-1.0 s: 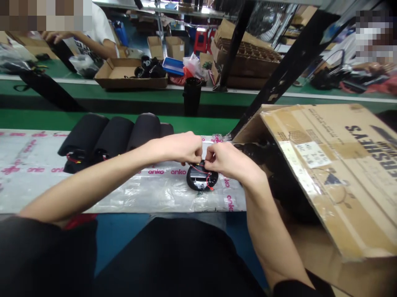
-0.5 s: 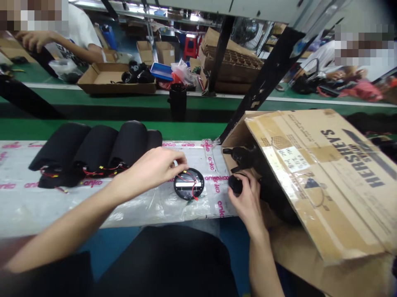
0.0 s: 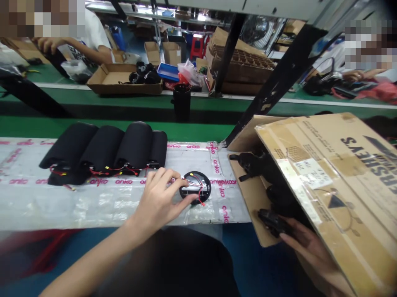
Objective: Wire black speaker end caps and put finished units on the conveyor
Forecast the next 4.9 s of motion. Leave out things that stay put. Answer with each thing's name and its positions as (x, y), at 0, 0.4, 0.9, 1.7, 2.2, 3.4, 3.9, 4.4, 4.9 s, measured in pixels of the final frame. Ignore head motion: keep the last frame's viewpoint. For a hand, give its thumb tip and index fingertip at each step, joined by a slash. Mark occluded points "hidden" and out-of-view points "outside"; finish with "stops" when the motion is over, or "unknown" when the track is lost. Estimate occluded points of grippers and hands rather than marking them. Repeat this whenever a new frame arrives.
black cylindrical speaker body: (195, 188) (196, 192) (193, 190) (189, 182) (184, 183) (173, 185) (185, 184) (186, 184) (189, 193)
black end cap with strap: (274, 223) (225, 187) (215, 176) (218, 179) (210, 181) (178, 182) (185, 181) (186, 181) (189, 190)
left hand: (195, 192)/(186, 186) (203, 200)/(208, 181) (198, 179)/(201, 178) (204, 180)/(203, 180) (203, 183)/(203, 182) (165, 178)/(176, 168) (178, 177)/(192, 171) (174, 185)/(182, 172) (176, 188)/(180, 179)
right hand: (282, 230)/(279, 219) (232, 186)/(224, 173) (228, 172)/(207, 166) (220, 194)/(222, 165) (216, 196)/(217, 167) (168, 199)/(188, 169) (204, 180)/(203, 168) (204, 180)/(203, 178) (206, 184)/(202, 185)

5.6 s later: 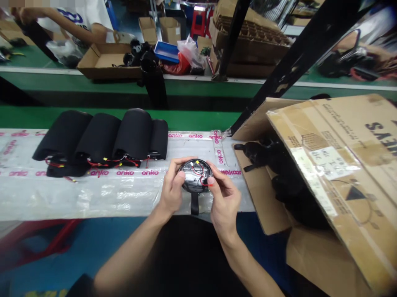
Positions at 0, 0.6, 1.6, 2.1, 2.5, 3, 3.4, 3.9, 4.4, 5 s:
black cylindrical speaker body: (195, 179) (196, 177) (191, 184) (178, 98) (177, 87) (169, 79) stops
black end cap with strap: (196, 176) (196, 173) (192, 180) (183, 82) (177, 74) (167, 56) stops
black cylindrical speaker body: (133, 134) (133, 134) (133, 134) (134, 135) (145, 137) (176, 176) (202, 171) (201, 174) stops
left hand: (186, 170)/(193, 161) (185, 161)/(200, 159) (188, 164)/(202, 159) (143, 150)/(121, 119) (132, 150)/(121, 120) (178, 201)/(173, 142) (199, 181)/(189, 156) (201, 181)/(194, 158) (201, 159)/(193, 166) (199, 157)/(196, 159)
right hand: (208, 177)/(208, 167) (208, 177)/(208, 164) (198, 200)/(200, 162) (172, 105)/(182, 95) (178, 90)/(182, 86) (179, 203)/(171, 155) (201, 186)/(209, 160) (203, 179)/(209, 160) (203, 182)/(211, 159) (251, 159)/(261, 151)

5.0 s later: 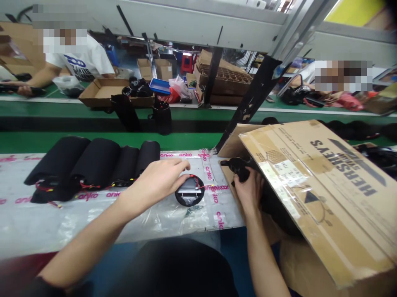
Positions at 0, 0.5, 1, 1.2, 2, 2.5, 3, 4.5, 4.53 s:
black cylindrical speaker body: (189, 191) (193, 189) (189, 191) (190, 191) (196, 194) (196, 192) (199, 192) (196, 194) (196, 194)
black end cap with strap: (241, 171) (213, 190) hidden hidden hidden hidden hidden (224, 189) (223, 189)
left hand: (187, 175)/(185, 176) (202, 193)/(196, 178) (201, 206)/(187, 191) (201, 202)/(188, 190) (201, 189)/(205, 188) (200, 187)/(207, 188) (212, 195)/(209, 190) (207, 187)/(207, 187) (207, 187)/(207, 187)
right hand: (236, 175)/(244, 167) (220, 188)/(219, 181) (193, 182)/(194, 182) (202, 180)/(198, 177) (202, 185)/(212, 187) (209, 188)/(209, 189) (206, 185)/(210, 190) (221, 204)/(225, 172) (221, 205)/(224, 173)

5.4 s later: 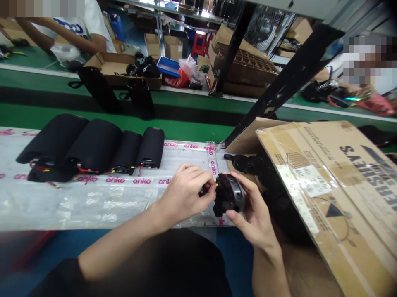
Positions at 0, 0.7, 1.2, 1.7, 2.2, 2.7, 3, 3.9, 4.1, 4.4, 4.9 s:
black cylindrical speaker body: (202, 190) (197, 193) (185, 194) (195, 192) (194, 190) (196, 191) (194, 192) (161, 93) (164, 99) stops
black end cap with strap: (230, 195) (214, 193) (198, 193) (197, 189) (194, 187) (197, 187) (195, 190) (159, 77) (163, 82) stops
black cylindrical speaker body: (151, 148) (151, 148) (151, 148) (151, 148) (151, 148) (151, 148) (151, 148) (164, 146) (163, 155) (176, 191) (198, 191)
left hand: (213, 185)/(212, 190) (202, 186)/(210, 188) (182, 170)/(190, 166) (185, 177)/(195, 172) (181, 187)/(183, 179) (185, 181)/(196, 170) (184, 183)/(196, 171) (162, 169)/(170, 145) (159, 167)/(164, 143) (174, 204)/(189, 175) (196, 206)/(188, 168)
right hand: (225, 210)/(233, 174) (214, 214)/(219, 172) (191, 212)/(207, 176) (208, 192)/(214, 177) (206, 190)/(212, 180) (208, 190)/(209, 180) (212, 199)/(212, 182) (170, 101)/(175, 97) unknown

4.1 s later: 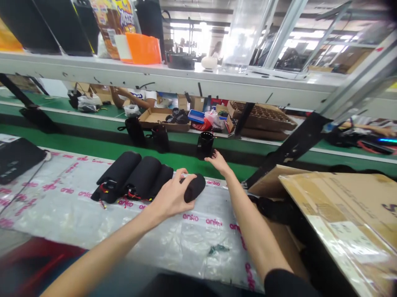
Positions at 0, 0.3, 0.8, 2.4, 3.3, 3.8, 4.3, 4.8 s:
black cylindrical speaker body: (194, 188) (207, 226) (228, 231) (231, 232) (240, 235) (241, 237) (239, 235) (237, 232)
black end cap with strap: hidden hidden hidden (282, 219) (253, 229) (270, 231) (272, 236) (266, 242)
left hand: (191, 199)/(196, 178) (206, 239)/(221, 211) (226, 248)/(217, 204) (233, 235)/(222, 230) (250, 236)/(250, 236) (254, 233)/(253, 232) (251, 231)/(253, 232) (253, 238)/(250, 233)

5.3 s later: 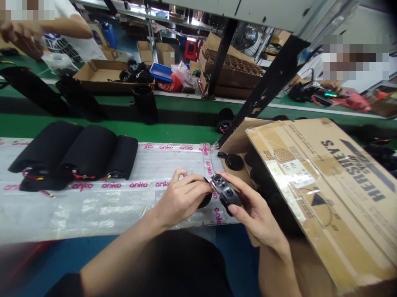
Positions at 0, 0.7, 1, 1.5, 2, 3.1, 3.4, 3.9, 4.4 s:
black cylindrical speaker body: (201, 192) (190, 191) (188, 194) (193, 196) (192, 195) (174, 152) (167, 108) (163, 107) (163, 107)
black end cap with strap: (226, 193) (208, 195) (199, 192) (194, 193) (194, 191) (179, 141) (167, 99) (162, 92) (162, 92)
black cylindrical speaker body: (89, 152) (89, 152) (89, 152) (89, 152) (89, 152) (89, 148) (95, 151) (128, 176) (192, 186)
left hand: (206, 189)/(213, 192) (197, 191)/(204, 191) (189, 187)/(194, 183) (184, 183)/(194, 177) (184, 183)/(190, 178) (107, 152)/(90, 133) (99, 165)/(75, 142) (139, 196)/(114, 137) (193, 196)/(183, 168)
right hand: (226, 204)/(221, 176) (199, 213)/(206, 174) (200, 209)/(202, 174) (209, 199)/(217, 181) (205, 194)/(206, 184) (170, 163)/(178, 145) (164, 108)/(169, 105) (166, 191)/(159, 141) (188, 202)/(200, 175)

